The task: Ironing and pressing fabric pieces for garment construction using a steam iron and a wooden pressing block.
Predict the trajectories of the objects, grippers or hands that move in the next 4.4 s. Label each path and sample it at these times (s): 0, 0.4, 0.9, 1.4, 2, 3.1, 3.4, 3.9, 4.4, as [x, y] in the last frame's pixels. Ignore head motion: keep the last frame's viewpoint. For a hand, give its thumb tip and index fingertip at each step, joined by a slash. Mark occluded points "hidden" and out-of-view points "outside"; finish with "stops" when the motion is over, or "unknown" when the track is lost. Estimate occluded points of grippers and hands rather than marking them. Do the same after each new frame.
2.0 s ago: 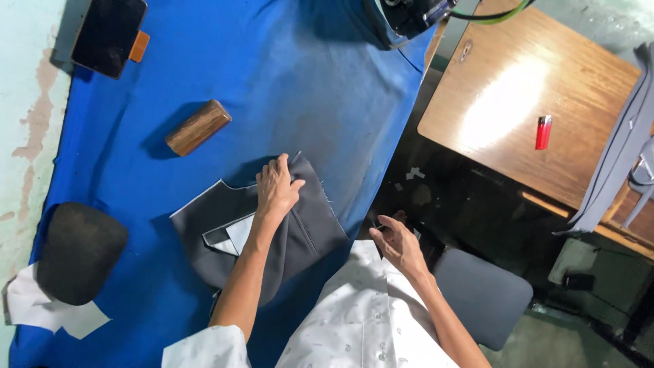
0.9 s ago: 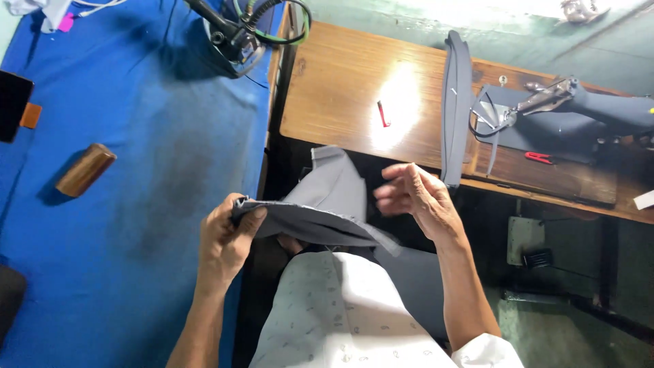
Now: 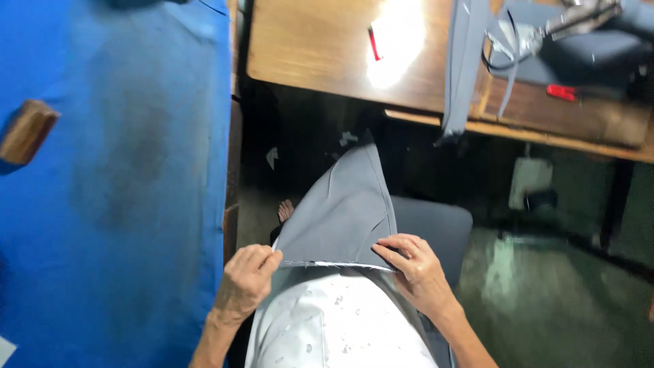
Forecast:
grey fabric garment panel: [337, 217] [308, 260] [303, 279] [300, 270] [303, 284] [306, 276] [310, 276] [307, 282] [294, 267]
left hand: [273, 254]/[278, 256] [248, 282]/[261, 282] [242, 298]/[249, 298] [229, 285]/[245, 291] [226, 326]/[253, 320] [229, 311]/[259, 306] [232, 311]/[260, 307] [216, 312]/[250, 299] [233, 272]/[251, 266]
right hand: [399, 265]/[375, 247] [357, 320]/[351, 300] [324, 354]/[327, 336] [322, 336]/[323, 320] outside/[324, 363] [326, 360]/[326, 343] [326, 363]/[326, 346] [336, 361]/[334, 351] [382, 306]/[377, 298]

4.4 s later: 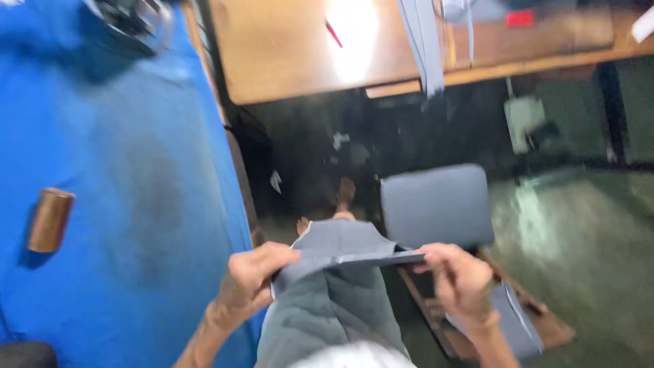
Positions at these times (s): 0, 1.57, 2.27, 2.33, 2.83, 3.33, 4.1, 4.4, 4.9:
grey fabric garment panel: [337, 250] [256, 53] stops
grey garment panel with striped pocket: [511, 322] [511, 322] [359, 204] [313, 203] [171, 266] [175, 262] [139, 262] [26, 350] [221, 272]
left hand: [284, 270]/[299, 260] [334, 162]/[334, 157] [350, 251]/[334, 262] [304, 261]/[283, 250] outside outside outside outside outside
right hand: [432, 259]/[424, 255] [488, 267]/[488, 284] [423, 179]/[379, 169] [361, 165]/[332, 174] [174, 229]/[178, 221] [108, 185]/[121, 177] [41, 171]/[34, 171] outside [193, 234]/[205, 227]

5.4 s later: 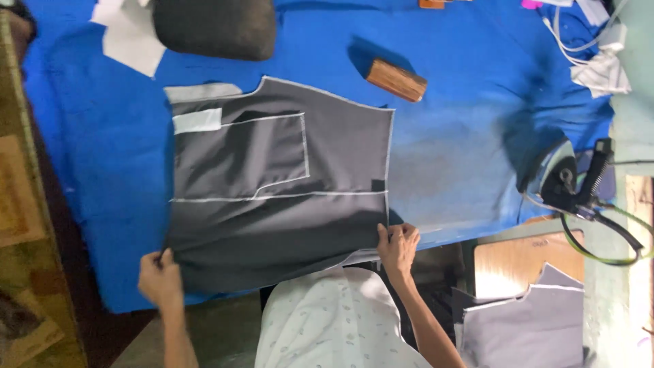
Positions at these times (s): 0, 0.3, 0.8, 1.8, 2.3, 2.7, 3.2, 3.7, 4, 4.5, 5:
grey garment panel with striped pocket: [278, 189] [269, 207] [263, 208] [248, 219] [247, 216] [254, 206] [270, 194] [278, 190] [273, 190] [283, 199] [285, 198]
steam iron: [567, 182] [567, 182] [567, 182] [567, 182] [567, 182] [567, 182] [567, 184] [554, 180] [443, 184] [370, 192] [346, 200]
left hand: [170, 250]/[161, 254] [172, 253]/[158, 252] [343, 209]/[342, 187] [388, 219]/[391, 196] [389, 218]/[395, 194] [391, 236]/[392, 218] [319, 194]/[302, 188] [289, 199]/[281, 201] [307, 198]/[304, 196] [226, 216]/[205, 233] [209, 210]/[209, 216]
right hand: [378, 226]/[388, 231] [382, 238]/[392, 242] [384, 197]/[386, 198] [386, 205]/[403, 219] [437, 216]/[453, 235] [452, 303]/[451, 302] [577, 173]/[595, 198] [564, 145]/[571, 149] [432, 178]/[448, 177] [361, 223]/[372, 197] [338, 234]/[346, 207]

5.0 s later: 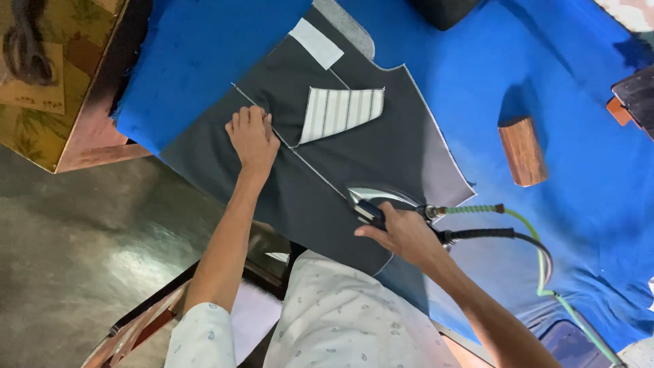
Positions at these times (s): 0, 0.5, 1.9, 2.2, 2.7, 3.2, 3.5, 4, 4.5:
steam iron: [388, 213] [402, 225] [342, 177] [373, 205] [363, 196] [343, 179] [365, 198] [339, 176] [378, 213]
left hand: [268, 115]/[264, 121] [319, 188]/[331, 176] [293, 149]/[292, 141] [301, 147]/[284, 137] [301, 142]/[287, 139] [299, 142]/[288, 141] stops
right hand: [360, 235]/[383, 218] [373, 239]/[397, 231] [310, 185]/[338, 184] [339, 217]/[366, 215] [329, 212]/[357, 207] [305, 191]/[340, 188] [330, 214]/[360, 213] [304, 193]/[338, 187] [348, 225]/[373, 229]

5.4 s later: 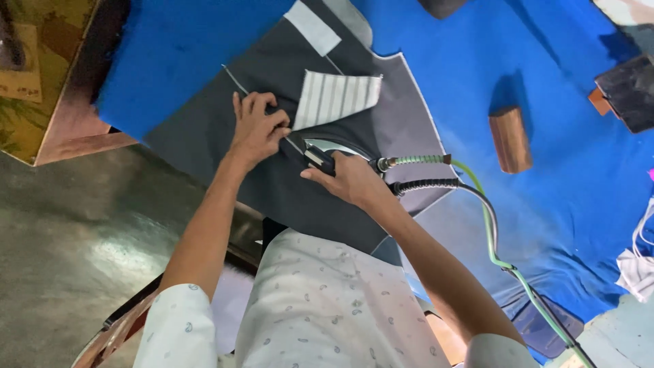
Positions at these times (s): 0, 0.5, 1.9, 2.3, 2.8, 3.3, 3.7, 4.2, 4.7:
grey garment panel with striped pocket: [307, 128] [303, 133] [303, 133] [298, 127] [298, 127] [298, 127] [298, 127] [289, 145] [289, 147]
steam iron: [342, 164] [381, 202] [329, 164] [345, 165] [367, 175] [362, 189] [372, 201] [342, 176] [349, 181]
wooden pressing block: [510, 140] [510, 140] [510, 140] [510, 140] [514, 143] [354, 131] [312, 137] stops
left hand: [292, 129]/[281, 128] [290, 128]/[281, 128] [285, 128]/[279, 127] [452, 101]/[445, 97] [495, 138]/[540, 130] [357, 149]/[369, 117] [316, 149]/[323, 127] [382, 241]/[373, 212] [387, 254]/[381, 223]
right hand: [306, 172]/[337, 173] [350, 214]/[373, 214] [291, 175]/[323, 167] [305, 177]/[320, 160] [309, 162]/[312, 155] [324, 211]/[345, 196] [344, 226]/[363, 207] [312, 202]/[333, 179] [315, 203]/[339, 190]

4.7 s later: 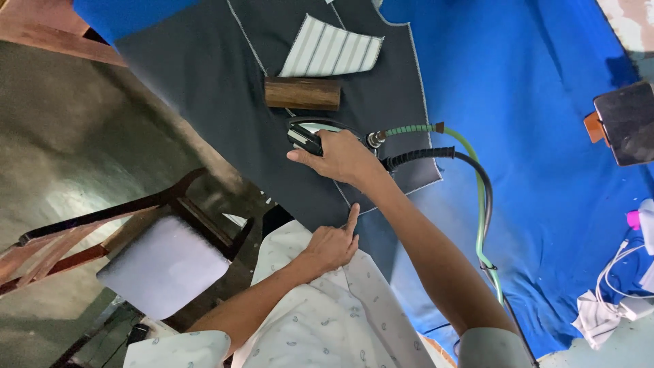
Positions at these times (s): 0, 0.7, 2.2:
steam iron: [332, 143] [344, 160] [369, 212]
left hand: [354, 239]/[356, 205] [352, 242]/[359, 208] [282, 150]/[288, 139]
right hand: [290, 154]/[320, 155] [309, 153]/[335, 165] [342, 221]/[364, 225]

